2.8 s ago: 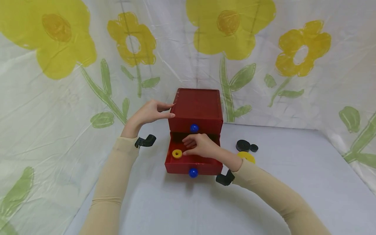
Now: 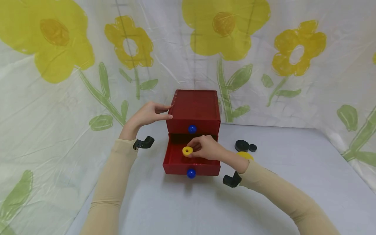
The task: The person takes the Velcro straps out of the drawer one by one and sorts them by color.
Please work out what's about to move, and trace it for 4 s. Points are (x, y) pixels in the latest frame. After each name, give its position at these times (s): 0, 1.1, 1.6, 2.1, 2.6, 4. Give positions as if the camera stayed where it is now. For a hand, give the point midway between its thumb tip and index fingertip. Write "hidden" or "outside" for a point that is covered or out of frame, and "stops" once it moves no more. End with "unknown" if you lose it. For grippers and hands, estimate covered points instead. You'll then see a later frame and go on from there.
small yellow Velcro roll: (187, 151) (205, 146) (212, 145) (218, 143) (226, 142) (247, 149)
right hand: (185, 152) (203, 148) (210, 147) (217, 145) (224, 144) (246, 150)

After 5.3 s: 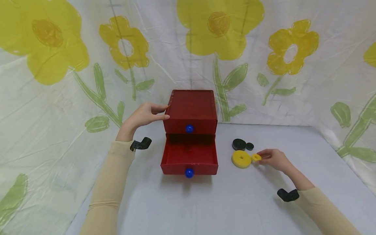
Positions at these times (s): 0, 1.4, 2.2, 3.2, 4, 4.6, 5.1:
red drawer with blue knob: (189, 166) (189, 166) (189, 166) (189, 166) (189, 166) (189, 166) (188, 158)
right hand: (255, 159) (253, 162) (250, 154) (226, 158) (195, 176) (188, 181) (187, 172)

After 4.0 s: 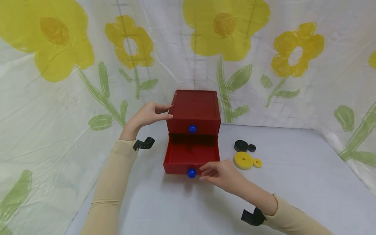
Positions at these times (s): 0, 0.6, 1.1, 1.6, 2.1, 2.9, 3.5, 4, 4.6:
red drawer with blue knob: (192, 166) (192, 166) (190, 158) (192, 147) (193, 140) stops
right hand: (198, 176) (191, 181) (190, 172) (191, 158) (191, 150) (192, 151) (191, 157) stops

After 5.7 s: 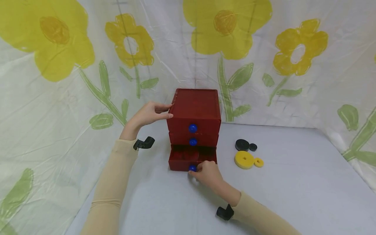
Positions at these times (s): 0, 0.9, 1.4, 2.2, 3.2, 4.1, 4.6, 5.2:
red drawer with blue knob: (193, 163) (192, 174) stops
large red Velcro roll: (191, 155) (191, 155) (191, 155) (191, 155) (191, 155) (191, 155) (188, 162) (188, 163)
right hand: (190, 174) (189, 186) (188, 188) (193, 173) (187, 156) (186, 160) (186, 163) (186, 164)

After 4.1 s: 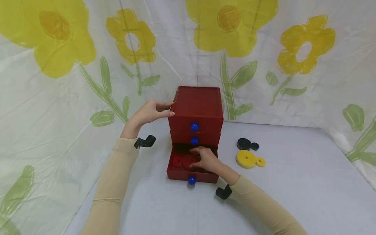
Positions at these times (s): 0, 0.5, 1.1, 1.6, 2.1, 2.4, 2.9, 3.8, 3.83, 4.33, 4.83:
large red Velcro roll: (190, 161) (190, 161) (191, 162) (191, 161) (195, 160) (198, 159) (205, 157) (219, 159) (219, 159) (228, 161) (237, 166)
right hand: (187, 159) (187, 162) (187, 163) (187, 161) (192, 160) (195, 159) (202, 158) (215, 159) (216, 159) (225, 161) (234, 167)

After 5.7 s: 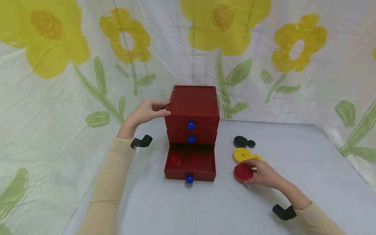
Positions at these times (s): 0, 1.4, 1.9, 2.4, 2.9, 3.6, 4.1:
right hand: (240, 173) (243, 168) (225, 158) (205, 154) (190, 156) (176, 158) (172, 160)

